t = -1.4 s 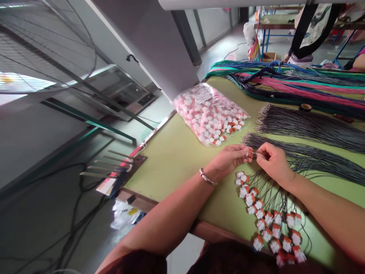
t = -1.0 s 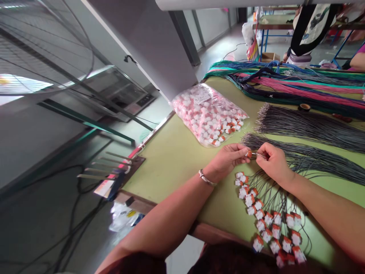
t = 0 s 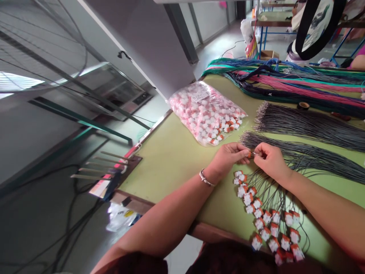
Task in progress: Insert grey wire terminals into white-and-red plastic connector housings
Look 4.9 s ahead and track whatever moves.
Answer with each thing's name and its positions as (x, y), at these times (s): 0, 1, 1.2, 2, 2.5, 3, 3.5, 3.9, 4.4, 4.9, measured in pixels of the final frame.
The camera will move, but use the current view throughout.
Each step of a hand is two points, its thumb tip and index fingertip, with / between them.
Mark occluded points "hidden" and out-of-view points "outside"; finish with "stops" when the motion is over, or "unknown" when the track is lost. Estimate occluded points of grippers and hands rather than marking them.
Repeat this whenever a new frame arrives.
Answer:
white-and-red connector housing: (250, 155) (238, 176) stops
white-and-red connector housing: hidden hidden hidden (222, 133) (242, 148) (243, 150) (249, 153) (247, 151) (250, 150) (250, 153)
grey wire with terminal: hidden hidden hidden (240, 162) (250, 147) (250, 151) (252, 153) stops
left hand: (252, 152)/(248, 154) (249, 157)/(246, 157) (253, 198)/(258, 197) (224, 136)/(225, 132) (243, 150)/(245, 146) (243, 150)/(246, 147) (250, 156)/(251, 158) (248, 151)/(245, 150) (250, 153)/(250, 152) (251, 153)/(251, 154)
right hand: (256, 157)/(257, 158) (253, 148)/(253, 154) (245, 157)/(242, 158) (245, 159)/(244, 160) (253, 148)/(250, 151) (252, 153)/(250, 156) (253, 154)/(252, 159) (254, 152)/(253, 152) stops

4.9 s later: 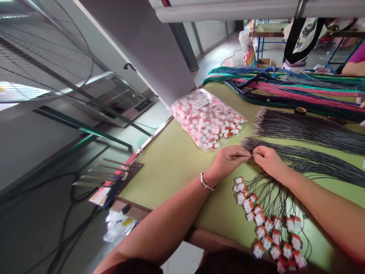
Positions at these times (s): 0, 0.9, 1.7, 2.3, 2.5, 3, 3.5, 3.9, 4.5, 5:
white-and-red connector housing: (250, 158) (250, 157) (250, 158) (238, 176) stops
white-and-red connector housing: hidden hidden hidden hidden hidden (229, 139) (247, 156) (247, 154) (247, 157) (250, 158)
left hand: (250, 158)/(251, 158) (249, 157)/(251, 156) (253, 157)/(250, 157) (226, 139)/(231, 139) (227, 138)/(231, 135) (235, 142)/(234, 140) (249, 157)/(248, 159) (246, 153)/(250, 150) (249, 157)/(247, 153) (252, 161)/(250, 160)
right hand: (253, 156)/(253, 159) (254, 156)/(255, 158) (253, 156)/(252, 159) (252, 159)/(248, 153) (253, 158)/(247, 154) (256, 157)/(255, 156) (252, 158)/(250, 158) (257, 155)/(255, 157) (257, 156)/(256, 158) (255, 158)/(255, 161)

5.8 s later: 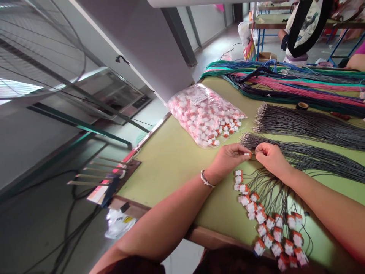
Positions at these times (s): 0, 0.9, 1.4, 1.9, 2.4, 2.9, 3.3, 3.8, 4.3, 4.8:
white-and-red connector housing: (250, 155) (249, 154) (250, 156) (250, 157) (249, 156) (240, 185) (239, 172) stops
white-and-red connector housing: hidden hidden hidden hidden hidden hidden hidden (239, 148) (247, 153) (250, 155)
left hand: (252, 158)/(249, 155) (252, 156)/(249, 153) (253, 159)/(252, 157) (254, 159)/(251, 157) (253, 159)/(250, 156) (238, 185)/(243, 183) (226, 139)/(234, 137) (241, 145)/(240, 143) (248, 150)/(251, 149) (252, 157)/(248, 156)
right hand: (257, 154)/(257, 156) (257, 154)/(257, 156) (254, 156)/(255, 158) (254, 158)/(256, 159) (255, 157)/(255, 158) (253, 153)/(251, 154) (258, 153)/(248, 150) (256, 154)/(255, 156) stops

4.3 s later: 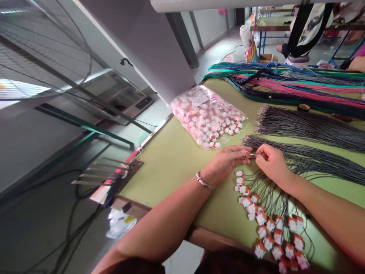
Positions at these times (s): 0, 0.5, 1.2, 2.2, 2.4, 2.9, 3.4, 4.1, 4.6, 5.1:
white-and-red connector housing: (248, 155) (251, 156) (251, 155) (251, 153) (251, 154) (251, 154) (252, 155) (244, 190) (238, 177) (238, 177)
left hand: (248, 151)/(251, 150) (252, 158)/(249, 157) (254, 158)/(249, 157) (252, 156)/(251, 161) (250, 157)/(251, 163) (249, 158)/(251, 163) (247, 159)/(251, 165) (244, 193)/(252, 197) (241, 162)/(242, 159) (231, 143)/(233, 145)
right hand: (257, 156)/(257, 159) (258, 158)/(256, 159) (258, 157)/(257, 158) (258, 156)/(258, 157) (258, 156)/(258, 157) (258, 156)/(258, 157) (257, 156)/(258, 158) (251, 158)/(250, 157) (249, 159)/(249, 161) (247, 159)/(245, 161)

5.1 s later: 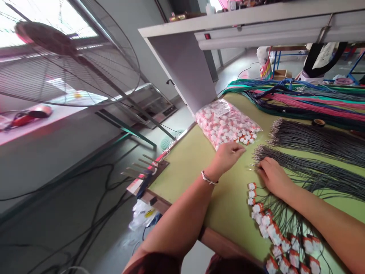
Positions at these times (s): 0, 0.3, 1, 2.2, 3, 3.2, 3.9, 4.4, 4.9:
white-and-red connector housing: hidden hidden (257, 156) (260, 159) (263, 162) (262, 161) (264, 165) (262, 162) (261, 161)
grey wire with terminal: hidden (265, 155) (266, 157) (265, 162) stops
left hand: (247, 152)/(248, 153) (247, 144)/(250, 143) (258, 153)/(256, 153) (261, 160)/(262, 156) (266, 166)/(266, 162) (266, 165)/(264, 160) (269, 169)/(266, 164) (266, 166)/(264, 162) (265, 163)/(263, 159)
right hand: (260, 169)/(258, 170) (266, 160)/(266, 164) (268, 157)/(270, 163) (266, 162)/(269, 169) (266, 161)/(271, 168) (270, 162)/(271, 165) stops

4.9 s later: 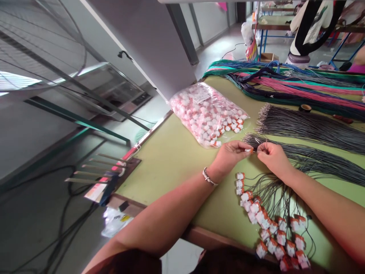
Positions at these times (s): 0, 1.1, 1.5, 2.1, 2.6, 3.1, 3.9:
white-and-red connector housing: (249, 151) (240, 170) stops
white-and-red connector housing: hidden hidden hidden hidden hidden (233, 137) (246, 148)
left hand: (253, 154)/(251, 149) (230, 129)/(230, 124) unknown
right hand: (259, 154)/(259, 155) (256, 147)/(253, 147) (256, 147)/(255, 153) (259, 145)/(257, 150) (259, 146)/(256, 149) (257, 147)/(256, 152) (258, 152)/(257, 157)

